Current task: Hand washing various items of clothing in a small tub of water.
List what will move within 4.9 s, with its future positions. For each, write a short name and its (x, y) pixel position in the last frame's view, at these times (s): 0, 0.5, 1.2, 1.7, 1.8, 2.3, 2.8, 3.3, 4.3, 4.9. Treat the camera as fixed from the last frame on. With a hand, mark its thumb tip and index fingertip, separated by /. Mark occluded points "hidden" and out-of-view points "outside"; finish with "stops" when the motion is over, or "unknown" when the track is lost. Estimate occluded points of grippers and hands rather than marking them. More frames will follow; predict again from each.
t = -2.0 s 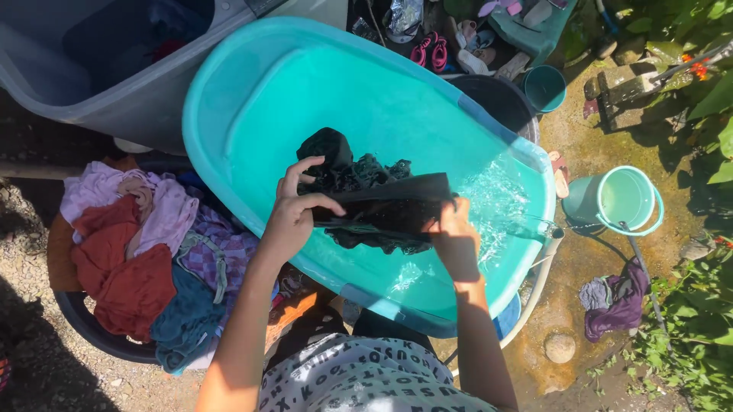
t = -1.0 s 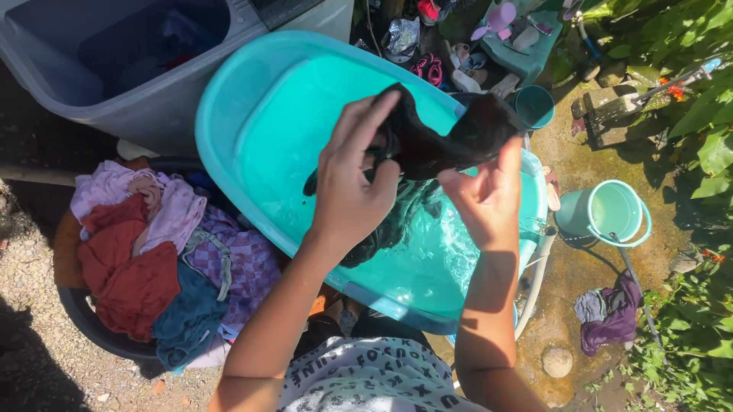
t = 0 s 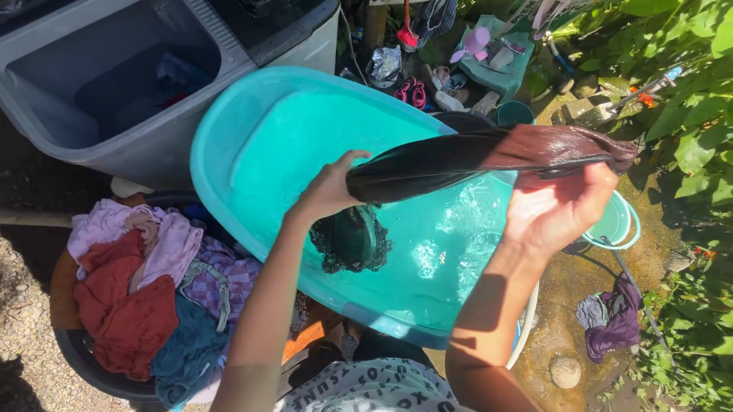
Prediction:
black garment: (441, 169) (379, 231) (337, 213) (355, 216) (348, 227) (328, 249) (69, 106) hidden hidden hidden
rust-red garment: (126, 307) (126, 307) (126, 307) (126, 307) (126, 307) (126, 307) (126, 307) (126, 307) (353, 208) (355, 216)
left hand: (369, 196)/(359, 144) (421, 277)/(412, 193) (281, 196)/(296, 175) (330, 204)/(351, 200) (344, 191)/(359, 199) (335, 203)/(328, 228) (117, 244)/(126, 232) (152, 336)/(109, 343) (307, 198)/(277, 174) (329, 183)/(346, 185)
right hand: (596, 164)/(585, 150) (434, 219)/(390, 223) (393, 208)/(357, 206) (372, 212)/(371, 194) (330, 255)/(343, 245) (308, 282)/(318, 271) (158, 184)/(145, 162) (188, 295)/(178, 286) (405, 219)/(415, 197) (341, 225)/(345, 221)

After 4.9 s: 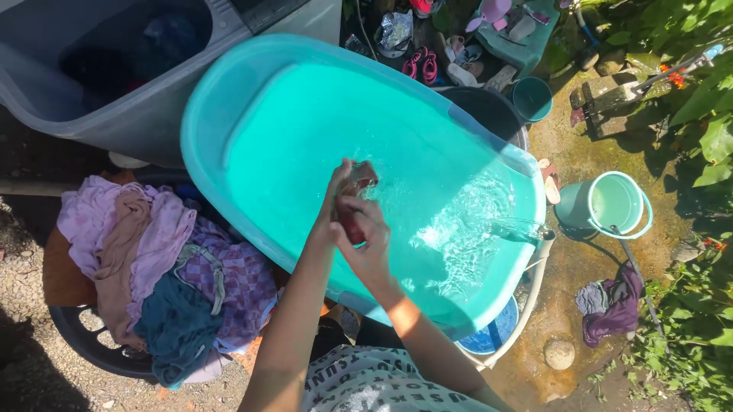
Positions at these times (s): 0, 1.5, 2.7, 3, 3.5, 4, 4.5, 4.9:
rust-red garment: (355, 204) (356, 179) (355, 208) (379, 178) (341, 201) (277, 182) hidden hidden
beige ribbed top: (121, 261) (121, 261) (121, 261) (121, 261) (121, 261) (121, 261) (121, 261) (125, 282)
left hand: (329, 166)/(347, 169) (319, 181)/(316, 163) (349, 222)/(336, 181) (382, 205)/(363, 165) (316, 174)/(338, 170) (254, 187)/(283, 182) (170, 297)/(172, 294) (167, 330)/(156, 327)
right hand: (339, 217)/(343, 211) (408, 174)/(436, 151) (356, 200)/(356, 191) (422, 153)/(415, 143) (348, 181)/(341, 183) (283, 162)/(281, 157) (161, 236)/(154, 229) (153, 282)/(136, 257)

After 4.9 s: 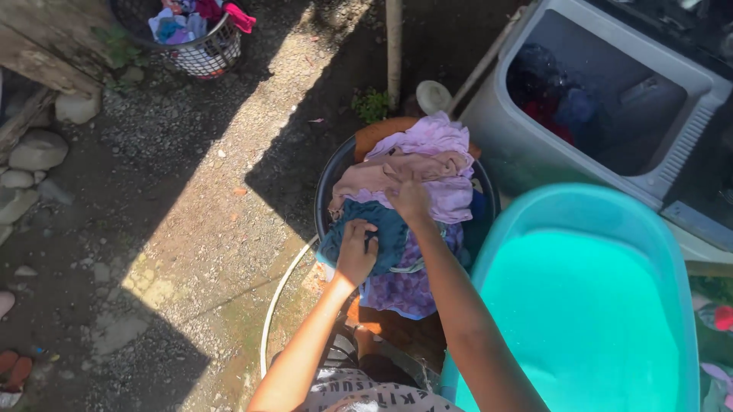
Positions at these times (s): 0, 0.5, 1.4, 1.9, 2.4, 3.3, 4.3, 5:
beige ribbed top: (389, 176) (465, 248) (567, 363) (604, 401) (617, 396) (586, 395) (685, 409) (594, 306)
left hand: (372, 237)/(371, 227) (446, 252)/(461, 226) (570, 311)/(557, 308) (629, 371)/(624, 378) (647, 335)/(625, 337) (661, 349)/(649, 374) (661, 344)/(659, 334) (562, 333)/(570, 291)
right hand: (387, 191)/(404, 168) (518, 297)/(526, 288) (605, 392)/(618, 386) outside outside outside outside (572, 390)/(603, 392)

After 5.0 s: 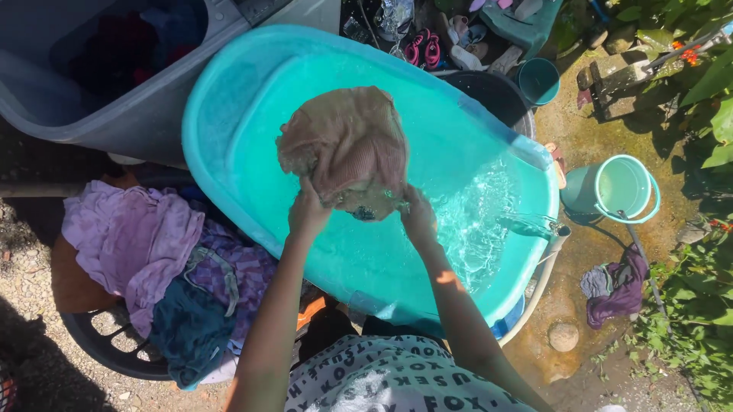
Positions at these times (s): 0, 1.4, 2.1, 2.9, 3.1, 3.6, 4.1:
beige ribbed top: (347, 147) (433, 161) (374, 202) (113, 60) stops
lilac pink garment: (132, 240) (132, 240) (132, 240) (132, 240) (132, 240) (132, 240) (335, 194)
left hand: (338, 200)/(305, 177) (395, 209)/(390, 147) (354, 178)/(366, 186) (125, 223)/(143, 192) (173, 272)/(177, 267) (165, 306)/(112, 308) (330, 268)/(321, 225)
right hand: (398, 207)/(408, 182) (537, 158)/(525, 163) (365, 210)/(374, 211) (210, 78)/(204, 60) (187, 164)/(184, 164) (162, 255)/(164, 250) (478, 157)/(468, 157)

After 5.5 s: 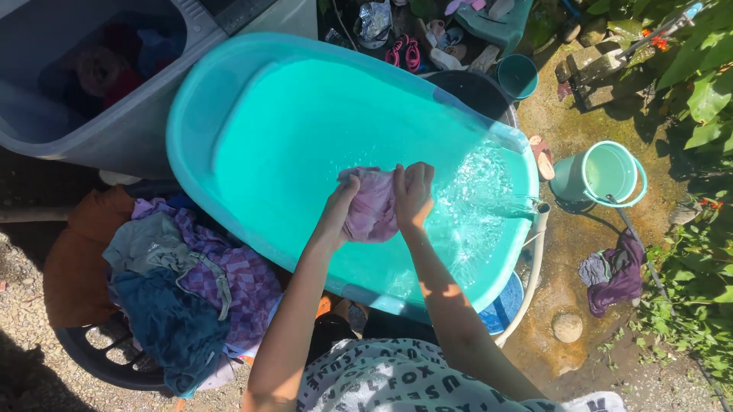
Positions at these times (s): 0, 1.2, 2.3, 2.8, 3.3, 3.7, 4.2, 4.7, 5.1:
lilac pink garment: (370, 205) (371, 166) (363, 228) (358, 225) (328, 197) (311, 192) (322, 214) (350, 204) (343, 211)
left hand: (354, 175)/(370, 174) (358, 157)/(359, 146) (362, 223)/(374, 226) (288, 202)/(317, 194) (318, 210)/(314, 179) (303, 213)/(305, 184) (247, 211)/(264, 192) (356, 231)/(346, 211) (318, 198)/(331, 190)
right hand: (399, 167)/(406, 172) (386, 187)/(401, 150) (370, 214)/(360, 208) (424, 217)/(413, 229) (339, 231)/(334, 223) (338, 207)/(335, 191) (399, 166)/(380, 176) (370, 203)/(364, 173) (359, 232)/(364, 218)

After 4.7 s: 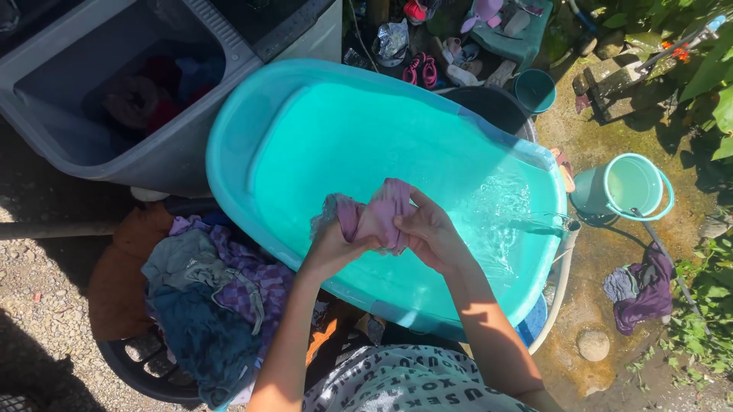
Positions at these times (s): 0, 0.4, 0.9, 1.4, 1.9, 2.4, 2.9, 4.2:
lilac pink garment: (372, 216) (365, 225) (390, 232) (382, 230) (380, 234) (407, 216) (387, 180) (393, 207)
left hand: (381, 243)/(371, 223) (345, 210)/(358, 202) (360, 228)/(358, 215) (367, 241)/(369, 218) (357, 223)/(372, 209) (330, 188)/(340, 189) (395, 206)/(372, 188) (374, 212)/(375, 199)
right hand: (396, 216)/(390, 187) (382, 244)/(387, 231) (444, 216)/(417, 198) (424, 224)/(407, 205) (414, 227)/(405, 212) (491, 203)/(491, 203) (423, 199)/(433, 185) (412, 206)/(412, 195)

